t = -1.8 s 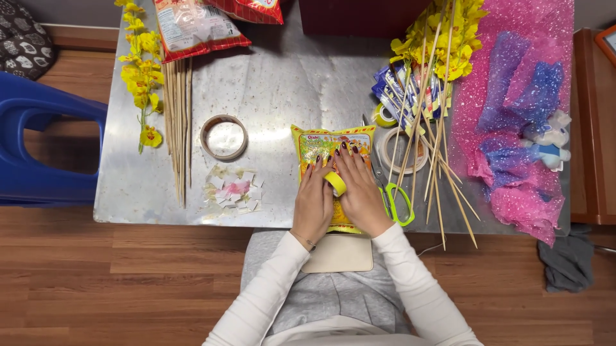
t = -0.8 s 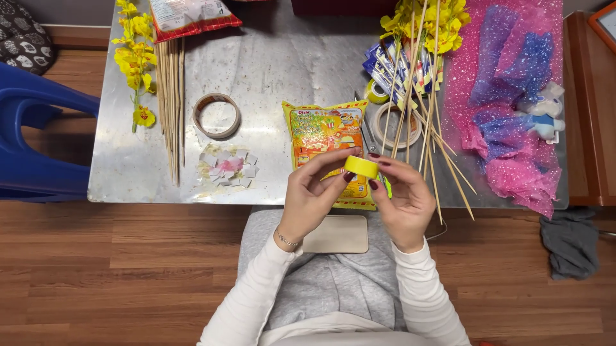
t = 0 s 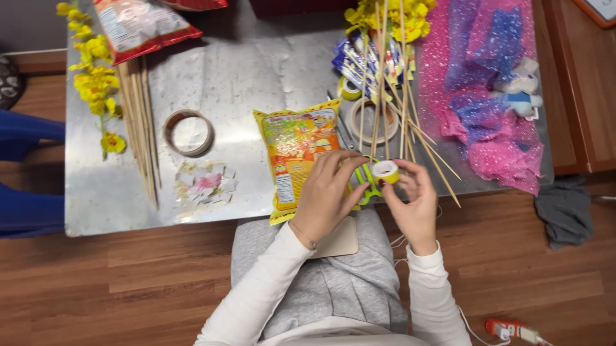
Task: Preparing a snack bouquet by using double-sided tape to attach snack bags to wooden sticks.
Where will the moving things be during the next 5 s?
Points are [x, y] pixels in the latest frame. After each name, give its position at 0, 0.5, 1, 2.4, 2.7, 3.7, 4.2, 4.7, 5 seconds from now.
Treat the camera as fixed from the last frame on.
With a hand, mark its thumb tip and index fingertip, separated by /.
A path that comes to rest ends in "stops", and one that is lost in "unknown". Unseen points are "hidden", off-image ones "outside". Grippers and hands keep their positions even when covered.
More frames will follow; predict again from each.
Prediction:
small yellow tape roll: [385, 172] [395, 188] [437, 158] [361, 160] [376, 151] [344, 153] [333, 150] [349, 139] [350, 139]
white double-sided tape roll: [373, 120] [373, 120] [373, 120] [370, 124] [366, 119] [316, 121] [298, 148] [297, 168] [301, 182]
left hand: [366, 183]/[366, 159] [372, 152]/[375, 145] [377, 134]/[362, 114] [358, 139]/[364, 129] [363, 130]/[366, 131] [323, 143]/[322, 123] [307, 180]/[300, 159] [310, 205]/[274, 155] [318, 217]/[296, 160]
right hand: [380, 185]/[396, 160] [398, 194]/[413, 185] [442, 159]/[461, 145] [373, 157]/[376, 142] [384, 147]/[391, 129] [349, 158]/[357, 135] [329, 163]/[336, 140] [341, 154]/[342, 132] [319, 189]/[314, 168]

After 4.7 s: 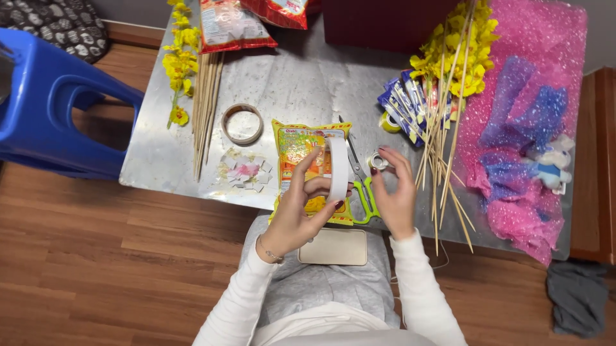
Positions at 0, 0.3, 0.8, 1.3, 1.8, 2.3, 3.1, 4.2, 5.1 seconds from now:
white double-sided tape roll: [332, 169] [333, 181] [338, 197] [339, 216] [326, 209] [313, 208] [281, 209] [294, 210] [298, 212]
green-handled scissors: [360, 180] [360, 180] [360, 180] [362, 177] [375, 183] [391, 193] [366, 168] [402, 209] [394, 211]
left hand: [336, 204]/[317, 151] [340, 215]/[336, 159] [343, 228]/[348, 177] [340, 225]/[345, 192] [324, 212]/[329, 184] [311, 208]/[315, 180] [278, 205]/[284, 179] [296, 210]/[300, 186] [300, 213]/[305, 188]
right hand: [372, 169]/[378, 150] [349, 191]/[350, 170] [356, 197]/[355, 197] [368, 201]/[376, 187] [373, 206]/[386, 194] [372, 209]/[400, 196] [331, 192]/[359, 183] [409, 231]/[400, 214] [400, 229]/[389, 215]

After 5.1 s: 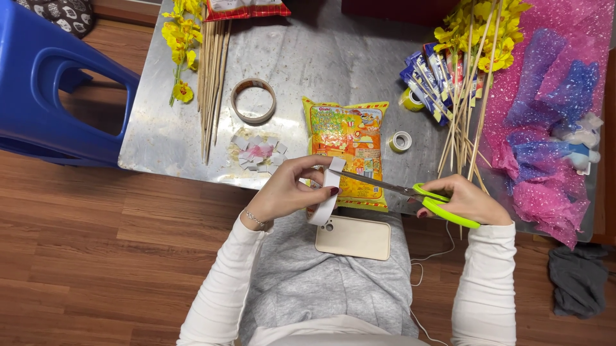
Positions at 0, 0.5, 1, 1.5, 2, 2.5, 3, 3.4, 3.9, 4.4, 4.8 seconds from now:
white double-sided tape roll: [326, 193] [326, 196] [336, 199] [343, 198] [340, 194] [344, 186] [344, 185] [345, 186] [348, 186] [364, 160] [359, 183]
green-handled scissors: [411, 193] [407, 195] [432, 152] [383, 131] [381, 108] [370, 103] [367, 106] [362, 108] [365, 108] [424, 125] [409, 138]
small white tape piece: hidden hidden [344, 154] [355, 157] [359, 128] [352, 126] stops
left hand: [330, 193]/[334, 167] [327, 190]/[334, 161] [337, 185]/[341, 159] [349, 189]/[350, 161] [342, 170]/[356, 150] [342, 159]/[359, 144] [343, 159]/[358, 145] [342, 162]/[356, 146] [344, 165]/[355, 146] [373, 173]/[358, 121] [368, 188]/[362, 146]
right hand: [426, 211]/[414, 197] [421, 235]/[414, 207] [400, 172]/[415, 170] [366, 157]/[374, 147] [367, 128]/[374, 119] [358, 122]/[368, 116] [359, 122]/[368, 118] [355, 124]/[367, 120] [366, 124]/[370, 118] [393, 146]/[407, 147] [374, 162]/[396, 162]

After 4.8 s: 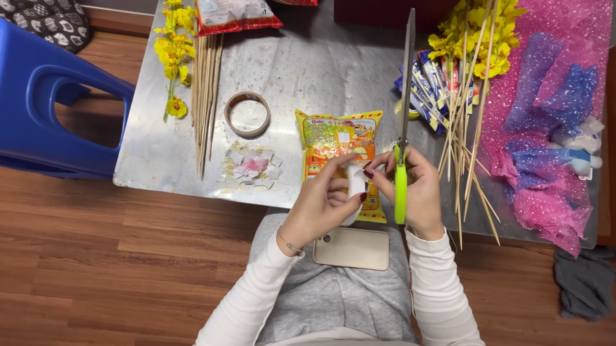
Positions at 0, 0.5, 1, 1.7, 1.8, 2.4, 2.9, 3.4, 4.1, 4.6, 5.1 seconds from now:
white double-sided tape roll: [352, 194] [336, 206] [318, 206] [317, 210] [317, 209] [319, 212] [317, 206] [339, 224] [336, 222] [334, 219] [333, 217]
green-handled scissors: [401, 149] [405, 169] [434, 204] [413, 203] [411, 201] [409, 202] [405, 192] [376, 157] [371, 143] [365, 144] [363, 146]
small white tape piece: hidden hidden hidden hidden hidden [330, 181] [311, 157] [353, 179] [349, 167] stops
left hand: [361, 199]/[355, 156] [343, 206]/[346, 177] [324, 204]/[327, 178] [325, 206]/[328, 181] [326, 206]/[328, 180] [327, 206]/[331, 183] [312, 193]/[311, 158] [343, 217]/[345, 182] [339, 215]/[338, 176] [338, 208]/[335, 174] [337, 206]/[336, 176]
right hand: [367, 174]/[389, 173] [388, 199]/[403, 172] [448, 239]/[435, 206] [430, 233]/[416, 208] [427, 233]/[415, 207] [423, 223]/[415, 208] [397, 218]/[404, 204] [361, 181]/[373, 168] [357, 167]/[367, 155] [354, 168]/[365, 155] [353, 164]/[365, 157]

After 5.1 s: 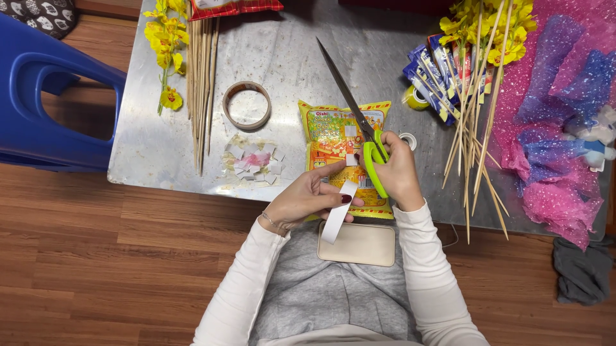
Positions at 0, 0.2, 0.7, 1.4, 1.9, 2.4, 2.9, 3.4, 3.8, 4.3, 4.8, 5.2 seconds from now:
white double-sided tape roll: [339, 211] [338, 211] [343, 213] [348, 209] [355, 192] [347, 205] [337, 207] [332, 213] [333, 214] [333, 214] [357, 193] [348, 144]
green-handled scissors: [369, 135] [367, 135] [368, 137] [406, 145] [395, 167] [416, 168] [437, 201] [436, 212] [429, 211] [428, 210] [426, 215] [419, 158]
small white tape piece: hidden hidden hidden hidden hidden hidden hidden hidden hidden [349, 190] [347, 136] [338, 115]
left hand: [343, 201]/[340, 167] [344, 200]/[340, 167] [348, 204]/[346, 164] [350, 215]/[351, 158] [363, 202]/[352, 153] [351, 205]/[351, 179] [343, 207]/[344, 178] [342, 214]/[342, 191] [344, 214]/[345, 190] [346, 214]/[349, 191] [367, 199]/[340, 137] [355, 176]/[341, 114]
right hand: [358, 154]/[371, 146] [357, 157]/[371, 147] [357, 157]/[372, 148] [385, 148]/[396, 149] [370, 183]/[385, 172] [385, 187]/[403, 166] [431, 229]/[438, 200] [450, 242]/[439, 208] [445, 238]/[431, 210] [442, 232]/[432, 213] [417, 241]/[423, 223] [416, 182]/[426, 169]

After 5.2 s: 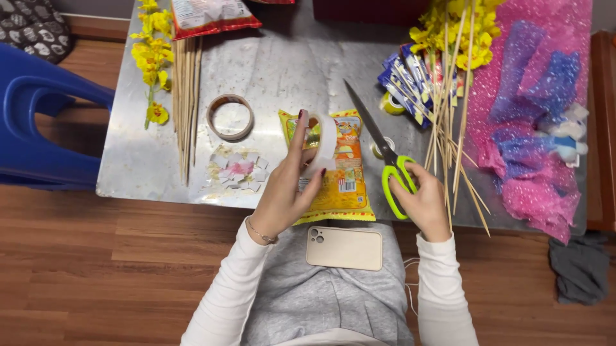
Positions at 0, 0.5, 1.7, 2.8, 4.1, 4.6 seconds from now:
white double-sided tape roll: [319, 144] [298, 79] [303, 84] stops
green-handled scissors: [390, 157] [367, 82] [330, 65] [326, 72] stops
small white tape piece: [301, 114] [312, 50] [313, 73] [333, 153] [331, 181] [331, 181]
left hand: [322, 171]/[304, 113] [293, 105]/[311, 53] [314, 82]/[317, 66] [318, 162]/[331, 150] [326, 184]/[325, 153] [325, 186]/[322, 150]
right hand: [391, 180]/[401, 168] [373, 100]/[384, 87] [341, 85]/[350, 71] [342, 158]/[343, 153] [336, 182]/[339, 178] [336, 179]/[345, 170]

